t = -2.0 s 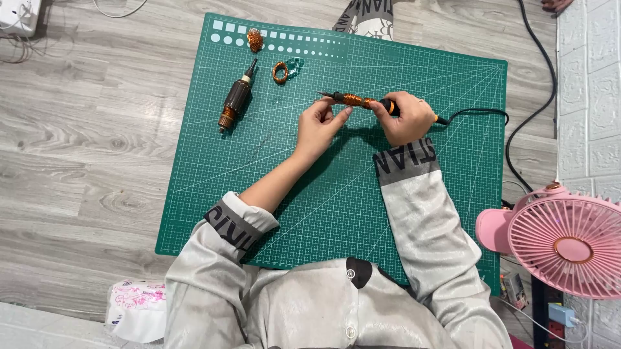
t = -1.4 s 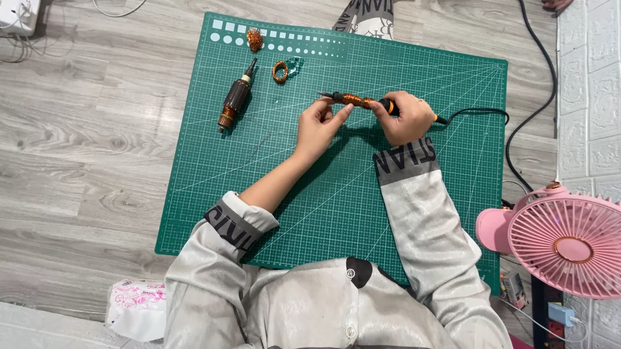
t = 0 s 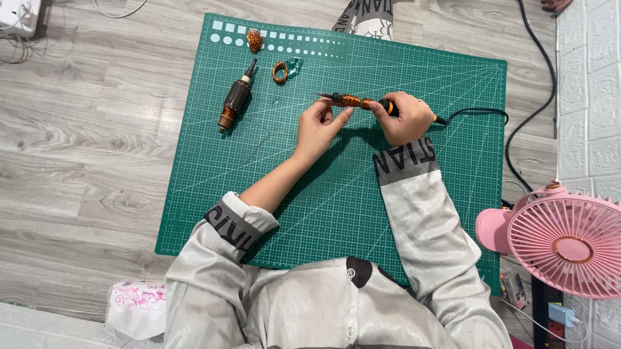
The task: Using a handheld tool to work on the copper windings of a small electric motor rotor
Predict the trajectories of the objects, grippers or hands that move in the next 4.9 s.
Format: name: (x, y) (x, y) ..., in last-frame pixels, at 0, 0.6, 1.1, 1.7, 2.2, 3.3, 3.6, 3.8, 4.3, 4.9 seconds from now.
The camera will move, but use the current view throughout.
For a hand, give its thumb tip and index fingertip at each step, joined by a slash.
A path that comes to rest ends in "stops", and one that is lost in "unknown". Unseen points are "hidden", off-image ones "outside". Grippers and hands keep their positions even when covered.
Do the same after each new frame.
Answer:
left hand: (348, 111)/(344, 104) (350, 109)/(345, 114) (352, 104)/(334, 127) (340, 101)/(346, 100) (347, 106)/(348, 98) (358, 118)/(362, 111) (355, 114)/(357, 106) (353, 115)/(354, 107) stops
right hand: (367, 101)/(384, 102) (365, 102)/(382, 103) (365, 103)/(382, 103) (368, 99)/(388, 98) (370, 100)/(386, 104) (370, 115)/(368, 104) (353, 115)/(357, 95) stops

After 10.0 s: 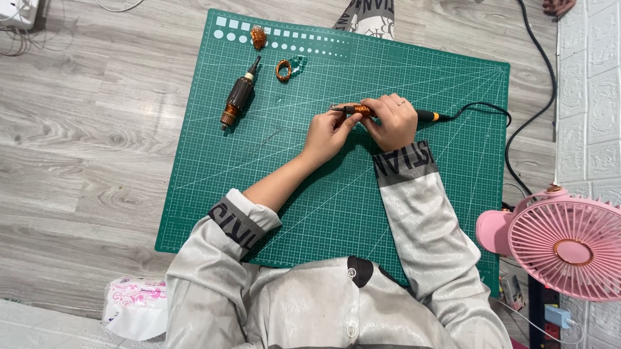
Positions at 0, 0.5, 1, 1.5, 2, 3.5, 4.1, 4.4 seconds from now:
left hand: (359, 115)/(358, 115) (358, 116)/(358, 114) (358, 116)/(359, 114) (359, 115)/(359, 115) (358, 114)/(353, 125) (358, 113)/(347, 133) stops

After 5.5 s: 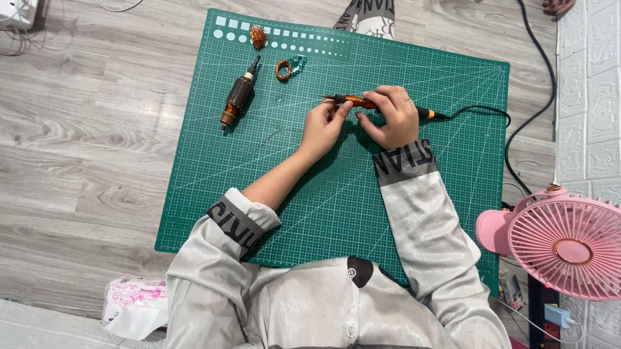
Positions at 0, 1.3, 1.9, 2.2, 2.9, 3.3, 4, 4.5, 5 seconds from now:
black and orange soldering iron wrapped with copper wire: (386, 107) (386, 107) (387, 107) (386, 107) (373, 103) (378, 107) stops
left hand: (351, 102)/(344, 124) (353, 102)/(344, 124) (352, 101)/(345, 124) (353, 101)/(345, 122) (336, 84)/(340, 102) (342, 89)/(342, 106) (346, 95)/(346, 110) (348, 97)/(345, 112) (347, 97)/(341, 113)
right hand: (356, 111)/(363, 92) (358, 111)/(365, 88) (359, 111)/(366, 89) (376, 105)/(367, 89) (364, 107)/(371, 92) (357, 108)/(360, 96) (361, 104)/(365, 105) stops

